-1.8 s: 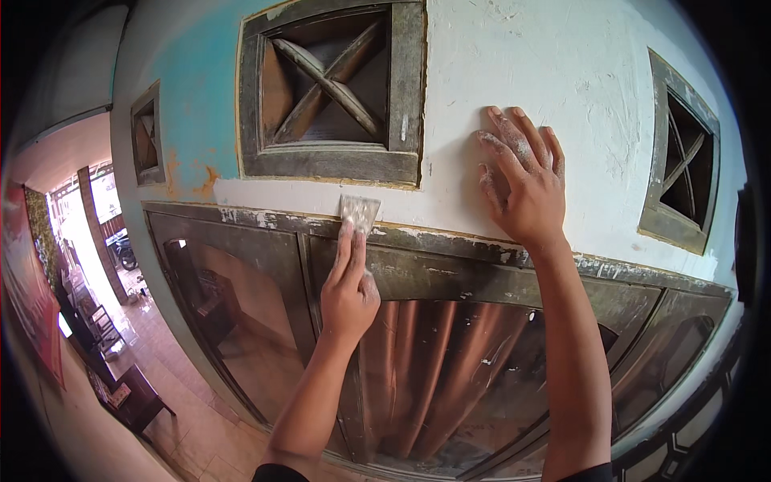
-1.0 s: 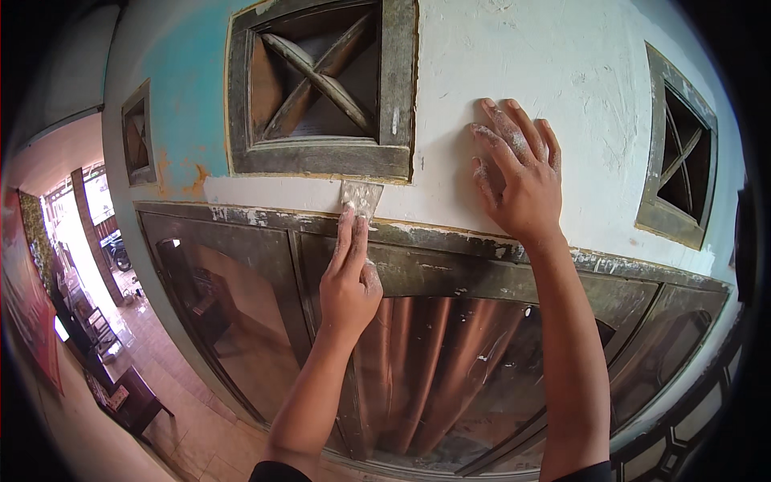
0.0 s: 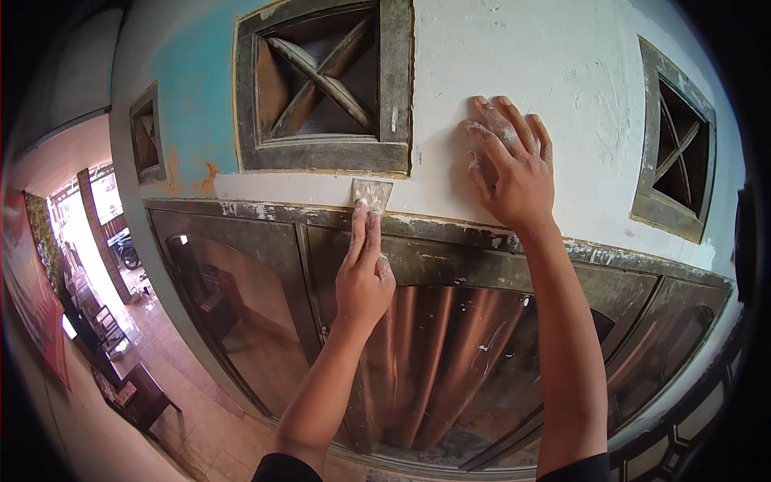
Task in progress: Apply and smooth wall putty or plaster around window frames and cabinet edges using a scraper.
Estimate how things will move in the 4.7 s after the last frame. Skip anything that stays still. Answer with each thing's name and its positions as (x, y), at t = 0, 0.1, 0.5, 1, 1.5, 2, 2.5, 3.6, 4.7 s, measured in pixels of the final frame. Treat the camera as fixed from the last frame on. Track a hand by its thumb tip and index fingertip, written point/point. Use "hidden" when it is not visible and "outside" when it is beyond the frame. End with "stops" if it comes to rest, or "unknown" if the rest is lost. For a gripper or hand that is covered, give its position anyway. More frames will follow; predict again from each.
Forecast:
metal putty scraper: (371, 196) (371, 207) (373, 212) (377, 195) (383, 217) (389, 201) (391, 211) (400, 215) (407, 204)
left hand: (372, 261)/(374, 213) (374, 265)/(375, 218) (374, 266)/(376, 220) (378, 257)/(380, 211) (384, 270)/(385, 226) (388, 265)/(391, 218) (389, 274)/(393, 227) (398, 265)/(405, 222) (405, 261)/(412, 214)

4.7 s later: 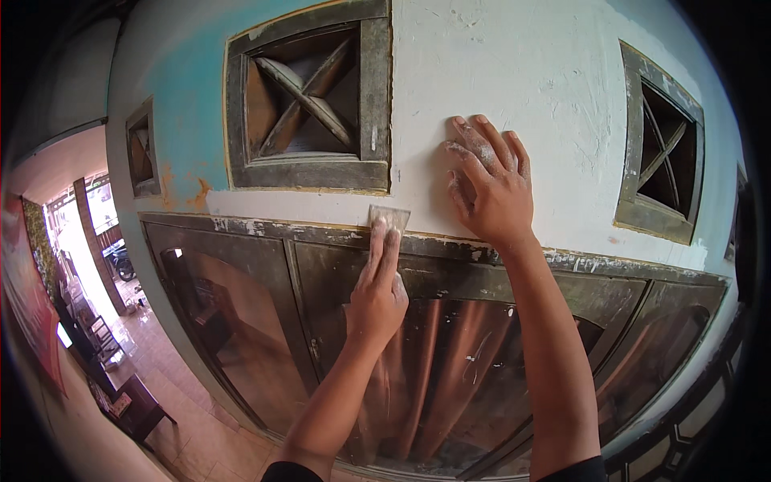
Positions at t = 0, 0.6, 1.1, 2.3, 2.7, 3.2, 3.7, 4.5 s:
metal putty scraper: (389, 221) (389, 215) (386, 236) (374, 218) (376, 214) (378, 226) (386, 212) (391, 213)
left hand: (388, 276)/(393, 230) (384, 270)/(394, 222) (383, 282)/(392, 239) (373, 268)/(379, 225) (372, 266)/(381, 223) (378, 272)/(384, 230) (386, 268)/(390, 219) (387, 269)/(395, 222)

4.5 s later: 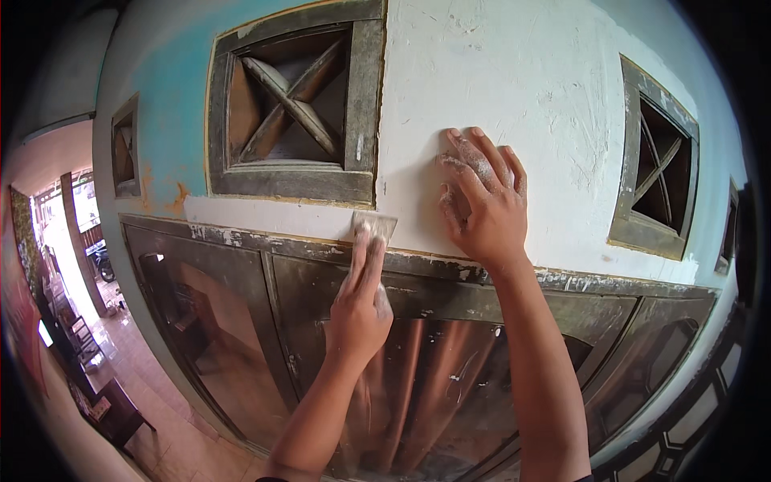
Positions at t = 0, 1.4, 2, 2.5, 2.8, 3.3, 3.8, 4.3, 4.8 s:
metal putty scraper: (375, 228) (370, 265) (380, 253) (386, 234) (384, 238) (384, 231) (387, 236) (388, 235) (389, 253)
left hand: (368, 287)/(379, 238) (369, 313)/(379, 270) (380, 301)/(390, 256) (384, 286)/(398, 239) (381, 290)/(395, 244) (378, 285)/(393, 237) (385, 288)/(399, 240) (387, 290)/(401, 239) (389, 300)/(400, 255)
right hand: (454, 190)/(446, 162) (442, 191)/(437, 168) stops

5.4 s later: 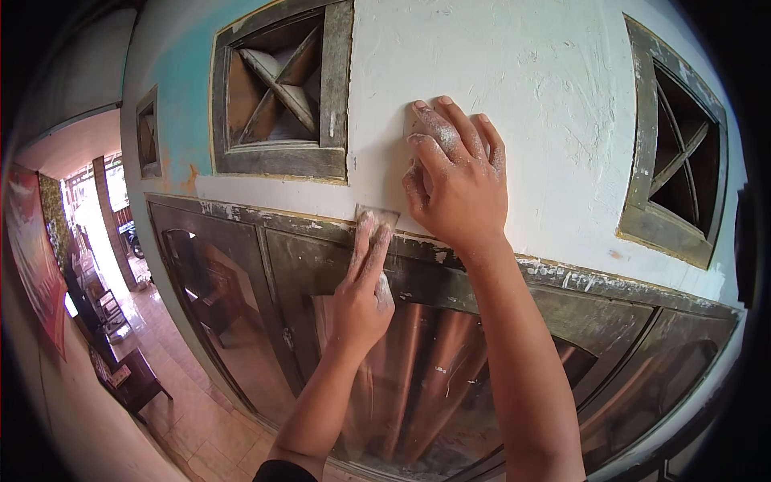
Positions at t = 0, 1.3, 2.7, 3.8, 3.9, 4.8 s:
metal putty scraper: (377, 221) (352, 225) (334, 212) (315, 207) (316, 201) (314, 212)
left hand: (373, 273)/(386, 224) (352, 277)/(358, 228) (331, 266)/(337, 218) (315, 258)/(319, 208) (315, 255)/(319, 205) (314, 263)/(317, 215)
right hand: (421, 169)/(418, 148) (437, 172)/(427, 149) (450, 169)/(443, 153) (439, 170)/(425, 137) (435, 172)/(424, 138) (383, 179)/(373, 143)

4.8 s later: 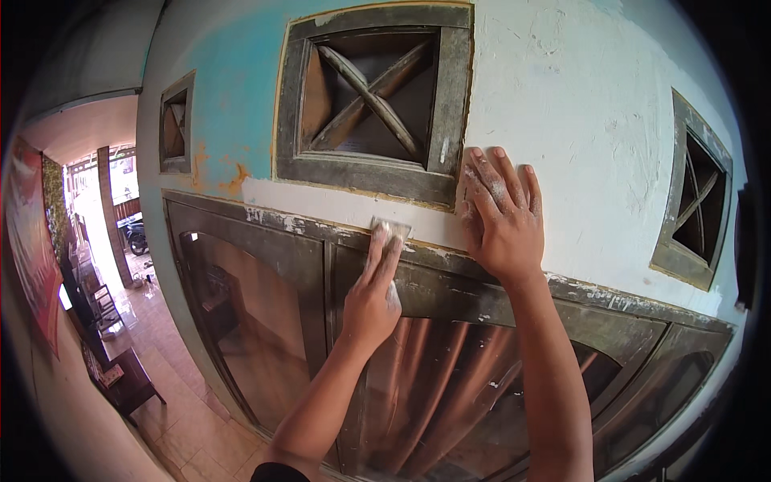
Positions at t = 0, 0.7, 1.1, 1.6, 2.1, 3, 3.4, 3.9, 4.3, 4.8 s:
metal putty scraper: (390, 231) (391, 234) (389, 237) (374, 214) (368, 232) (358, 218) (357, 228) (364, 217) (363, 223) (370, 220)
left hand: (382, 283)/(398, 236) (384, 282)/(399, 235) (383, 281)/(397, 235) (368, 268)/(382, 223) (363, 276)/(376, 232) (355, 264)/(366, 223) (354, 269)/(367, 229) (357, 265)/(370, 225) (353, 266)/(369, 230) (363, 266)/(377, 228)
right hand: (472, 207)/(470, 173) (477, 211)/(472, 178) (477, 211)/(471, 177) (479, 213)/(473, 181) (482, 210)/(475, 179) (482, 211)/(476, 184) stops

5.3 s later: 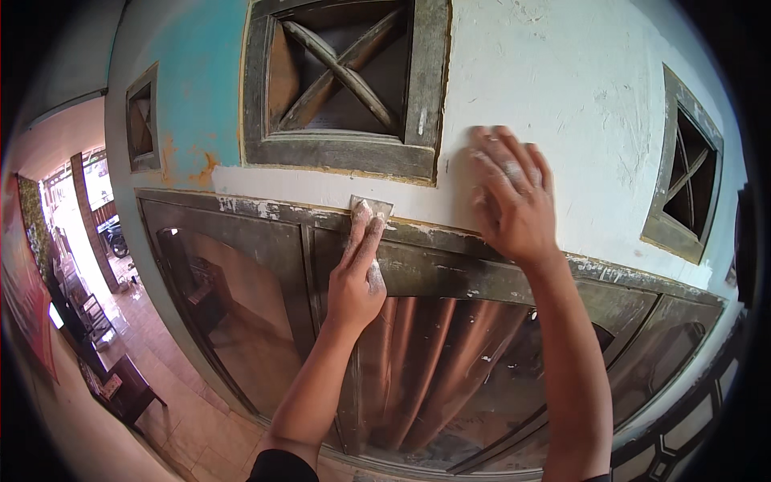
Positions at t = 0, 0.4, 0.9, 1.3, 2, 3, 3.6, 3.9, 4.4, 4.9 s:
metal putty scraper: (371, 211) (378, 205) (390, 214) (394, 219) (406, 220) (410, 204) (427, 208) (431, 212) (440, 206) (443, 207)
left hand: (364, 255)/(379, 212) (370, 257)/(388, 211) (384, 261)/(400, 214) (387, 269)/(407, 220) (394, 270)/(414, 224) (399, 259)/(421, 210) (422, 264)/(440, 210) (423, 268)/(443, 213) (430, 268)/(451, 212) (428, 267)/(453, 211)
right hand: (489, 189)/(481, 156) (506, 186)/(500, 149) (505, 190)/(499, 153) stops

